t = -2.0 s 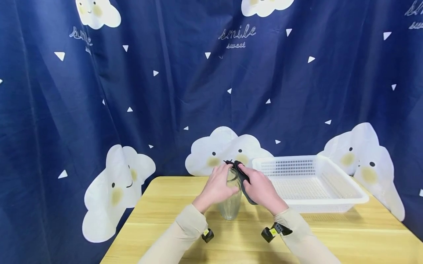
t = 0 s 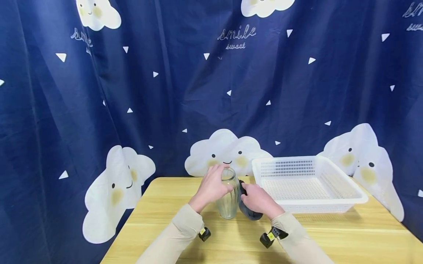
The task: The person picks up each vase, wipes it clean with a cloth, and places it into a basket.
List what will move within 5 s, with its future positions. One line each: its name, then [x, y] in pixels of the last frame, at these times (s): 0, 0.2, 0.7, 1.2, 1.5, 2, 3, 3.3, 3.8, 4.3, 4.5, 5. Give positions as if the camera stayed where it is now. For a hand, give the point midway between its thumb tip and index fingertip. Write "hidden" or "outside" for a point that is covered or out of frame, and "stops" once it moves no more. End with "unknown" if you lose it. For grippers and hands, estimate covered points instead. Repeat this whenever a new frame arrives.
dark gray and pink cloth: [246, 203] [246, 202] [242, 184] [245, 204] [245, 202] [241, 185] [240, 184] [240, 189] [242, 205] [241, 183] [240, 186] [243, 206]
right hand: [241, 189] [241, 188] [240, 175] [239, 190] [241, 187] [239, 176] [239, 175] [238, 181] [239, 191] [239, 174] [239, 177] [238, 195]

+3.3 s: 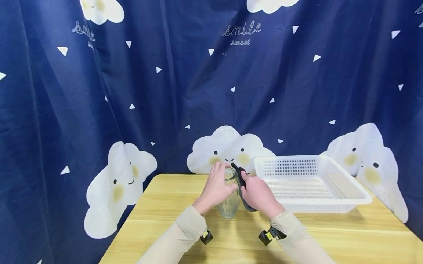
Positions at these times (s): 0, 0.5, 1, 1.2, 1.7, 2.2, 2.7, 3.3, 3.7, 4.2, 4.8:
dark gray and pink cloth: [243, 188] [245, 203] [243, 182] [243, 184] [245, 205] [243, 185] [245, 194] [245, 192] [243, 184] [245, 204] [243, 186]
right hand: [241, 179] [241, 189] [242, 172] [242, 176] [241, 193] [243, 175] [241, 184] [242, 181] [241, 175] [240, 192] [240, 175]

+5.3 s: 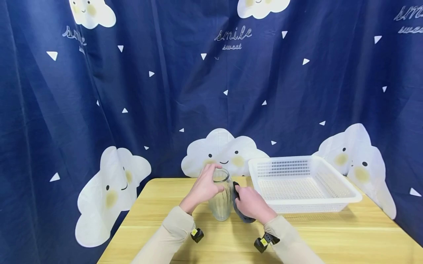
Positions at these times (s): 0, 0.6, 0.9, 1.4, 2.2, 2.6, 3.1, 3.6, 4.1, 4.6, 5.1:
dark gray and pink cloth: [239, 205] [238, 192] [235, 185] [238, 209] [235, 184] [238, 198] [238, 191] [237, 189] [239, 206] [236, 186] [239, 202]
right hand: [234, 193] [236, 181] [233, 178] [233, 197] [234, 178] [236, 188] [237, 182] [235, 181] [235, 192] [235, 177] [234, 191]

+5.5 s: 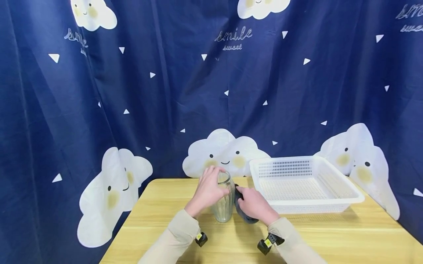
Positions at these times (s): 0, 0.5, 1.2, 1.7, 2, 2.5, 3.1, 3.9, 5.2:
dark gray and pink cloth: [241, 205] [237, 187] [241, 210] [237, 185] [237, 187] [240, 215] [239, 193] [240, 200] [239, 189]
right hand: [236, 193] [235, 179] [236, 197] [235, 177] [235, 179] [234, 202] [237, 183] [235, 188] [236, 179]

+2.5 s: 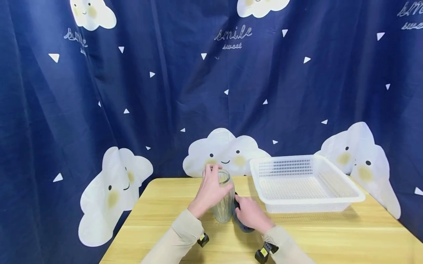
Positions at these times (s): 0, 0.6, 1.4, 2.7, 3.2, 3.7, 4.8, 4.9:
dark gray and pink cloth: [240, 214] [239, 192] [240, 199] [239, 189] [240, 214] [241, 210] [247, 210] [248, 211]
right hand: [234, 201] [237, 182] [235, 187] [236, 178] [232, 200] [236, 198] [250, 195] [258, 190]

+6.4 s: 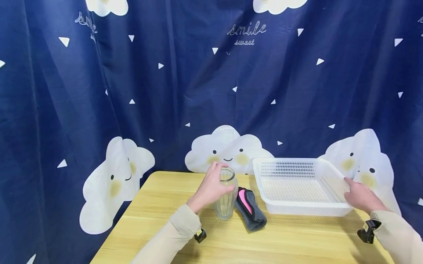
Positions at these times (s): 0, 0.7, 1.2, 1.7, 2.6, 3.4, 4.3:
clear ribbed glass vase: [226, 195] [224, 194] [225, 194] [231, 171] [282, 155] [306, 173] [301, 188]
left hand: [231, 176] [221, 187] [223, 188] [229, 165] [285, 151] [308, 169] [297, 187]

